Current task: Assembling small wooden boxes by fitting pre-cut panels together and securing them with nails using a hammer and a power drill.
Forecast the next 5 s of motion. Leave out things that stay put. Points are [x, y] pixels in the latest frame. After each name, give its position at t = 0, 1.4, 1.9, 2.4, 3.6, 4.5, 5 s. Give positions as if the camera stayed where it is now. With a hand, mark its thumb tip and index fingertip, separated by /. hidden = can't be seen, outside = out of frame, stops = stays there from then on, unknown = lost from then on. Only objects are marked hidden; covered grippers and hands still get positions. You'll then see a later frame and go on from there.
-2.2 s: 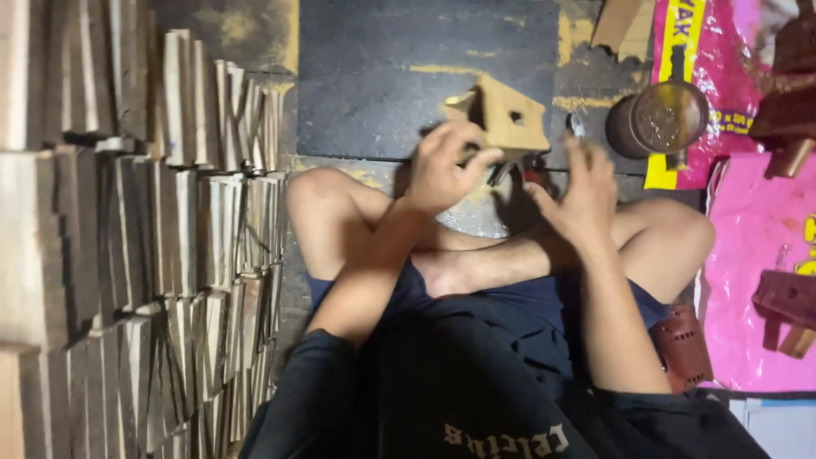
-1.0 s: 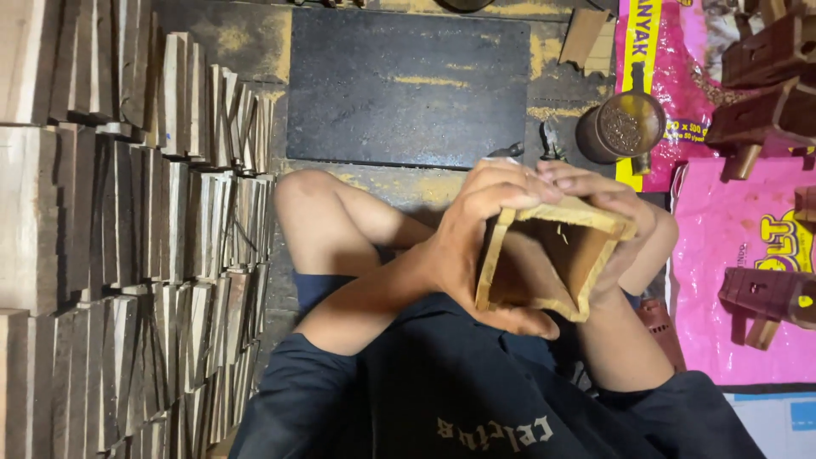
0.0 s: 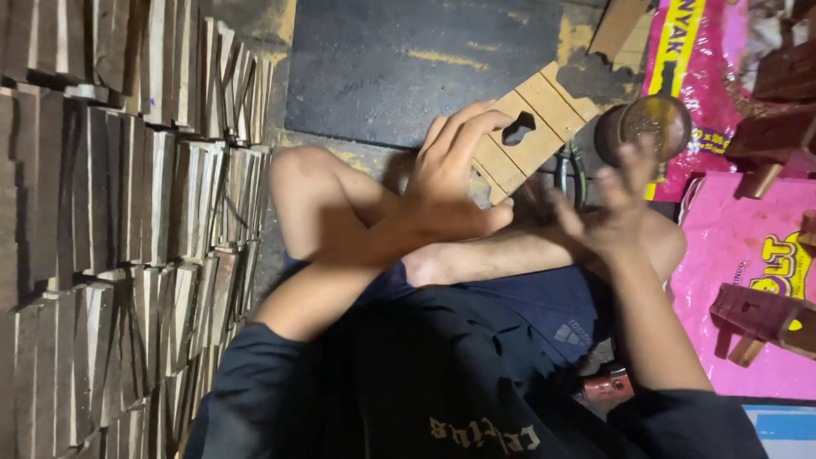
light wooden box with cut-out holes: [525, 131] [470, 131] stops
red power drill: [609, 384] [653, 355] [708, 350] [663, 198] [583, 160] [568, 131] [507, 133]
left hand: [505, 207]/[511, 121] [453, 161]/[445, 113] [449, 164]/[437, 109] [463, 162]/[452, 118] [462, 165]/[450, 129] [459, 165]/[448, 124] [459, 168]/[448, 115]
right hand: [551, 192]/[598, 170] [647, 378]/[622, 373] [706, 385]/[713, 375] [717, 271]/[696, 259] [630, 203]/[622, 200] [621, 174]/[611, 176] [563, 172]/[552, 98]

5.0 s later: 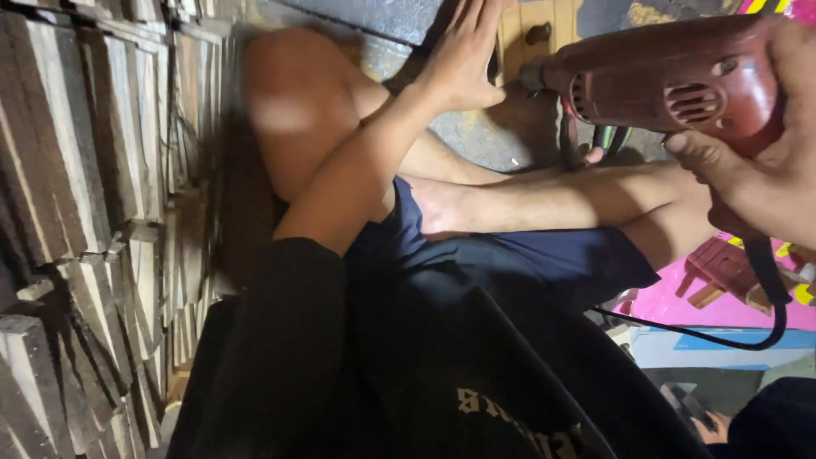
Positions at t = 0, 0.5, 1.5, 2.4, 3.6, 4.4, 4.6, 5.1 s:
light wooden box with cut-out holes: [533, 37] [556, 21] [561, 16] [575, 38] [575, 32] [574, 36] [578, 36] [570, 40]
red power drill: [676, 82] outside [640, 315] stops
left hand: [499, 80]/outside [530, 63]/outside [539, 59]/[551, 44] [534, 75]/[549, 7] [534, 70]/[554, 13] [535, 74]/[562, 6] [536, 74]/[564, 9] [529, 75]/[555, 9]
right hand: [691, 142]/[744, 23] [775, 344]/[793, 318] [669, 315]/[687, 325] [734, 90]/[760, 76] [799, 76]/[799, 68] [736, 70]/[740, 55] [732, 80]/[737, 57] [746, 77]/[748, 70]

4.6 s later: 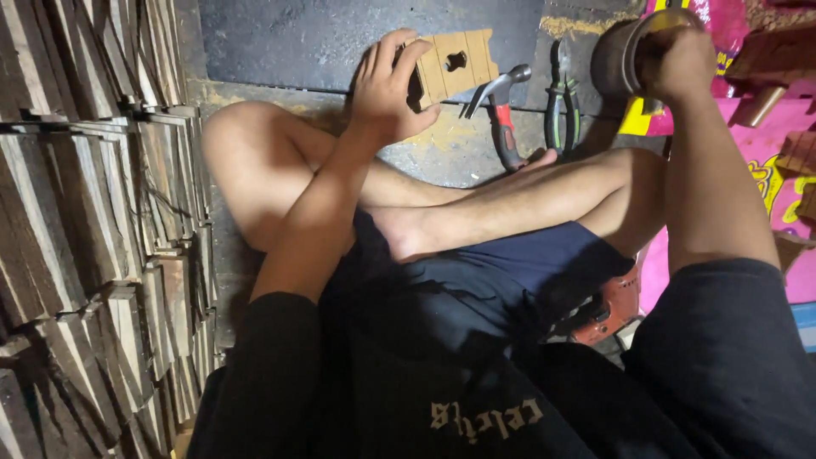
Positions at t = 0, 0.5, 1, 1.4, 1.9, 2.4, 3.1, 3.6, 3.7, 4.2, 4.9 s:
light wooden box with cut-out holes: [454, 65] [451, 69] [450, 68] [453, 65] [451, 67] [448, 64] [450, 61] [447, 59] [448, 61] [447, 68] [428, 72]
left hand: [434, 103]/[429, 47] [430, 105]/[426, 48] [430, 105]/[425, 47] [435, 104]/[420, 36] [435, 110]/[415, 30] [429, 105]/[413, 34] [435, 106]/[415, 32] [436, 103]/[413, 43] [435, 106]/[414, 43] [436, 105]/[419, 44] [438, 108]/[442, 62]
right hand: [650, 66]/[647, 45] [659, 61]/[661, 55] [681, 57]/[673, 42] [662, 40]/[658, 28] [461, 99]/[464, 95] [441, 102]/[441, 96] [437, 106]/[434, 102] [447, 123]/[444, 96] [456, 118]/[456, 89] [507, 139]/[524, 110] [495, 137]/[504, 106]

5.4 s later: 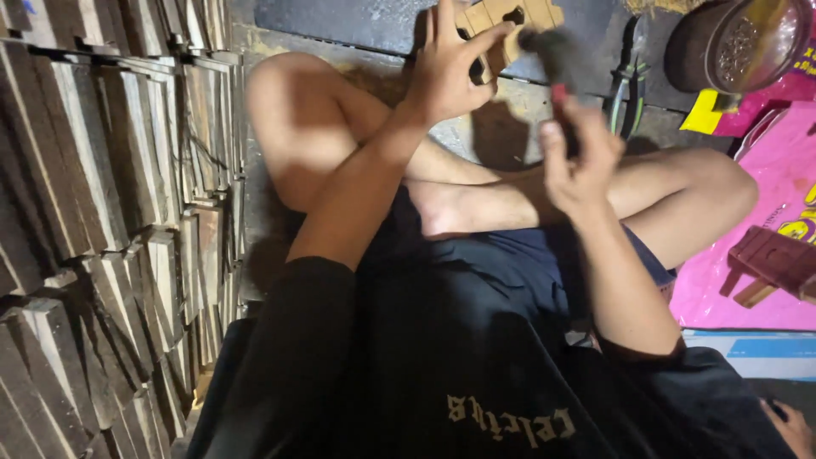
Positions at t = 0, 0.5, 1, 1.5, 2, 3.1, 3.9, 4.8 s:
light wooden box with cut-out holes: [507, 27] [511, 17] [502, 21] [498, 24] [498, 28] [507, 17] [706, 211] [659, 296]
claw hammer with red and black handle: [557, 87] [559, 76] [575, 94] [573, 94] [535, 99] [560, 103] [545, 163] [545, 163]
left hand: [489, 82]/[510, 27] [488, 76]/[507, 25] [484, 75]/[506, 23] [483, 77]/[502, 23] [480, 76]/[500, 22] [484, 75]/outside [595, 287]/[601, 253] [604, 380]/[632, 394]
right hand: [543, 126]/[553, 96] [550, 121]/[562, 90] [562, 128]/[578, 103] [556, 123]/[568, 95] [534, 119]/[547, 90] [536, 124]/[554, 98] [638, 160]/[765, 113] [627, 308]/[780, 221]

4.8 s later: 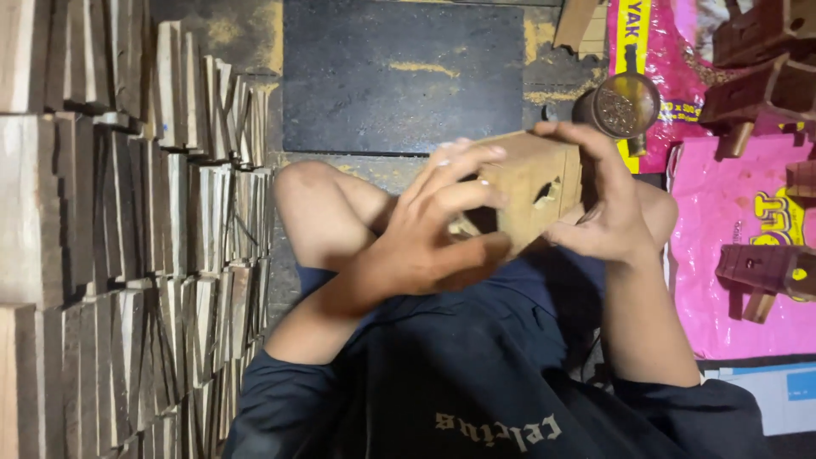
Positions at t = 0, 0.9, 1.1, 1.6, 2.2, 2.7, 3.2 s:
light wooden box with cut-out holes: [525, 191] [515, 220] [508, 220] [521, 200] [499, 202] [467, 169] [412, 125]
left hand: [509, 251]/[511, 236] [497, 251]/[512, 185] [493, 255]/[503, 189] [494, 248]/[503, 230] [467, 254]/[489, 238] [453, 193]/[433, 122] [397, 138]/[395, 102]
right hand: [537, 231]/[570, 134] [524, 252]/[530, 137] [515, 275]/[536, 162] [506, 254]/[559, 166] [475, 263]/[524, 154] [499, 189]/[529, 111] [546, 153]/[569, 127]

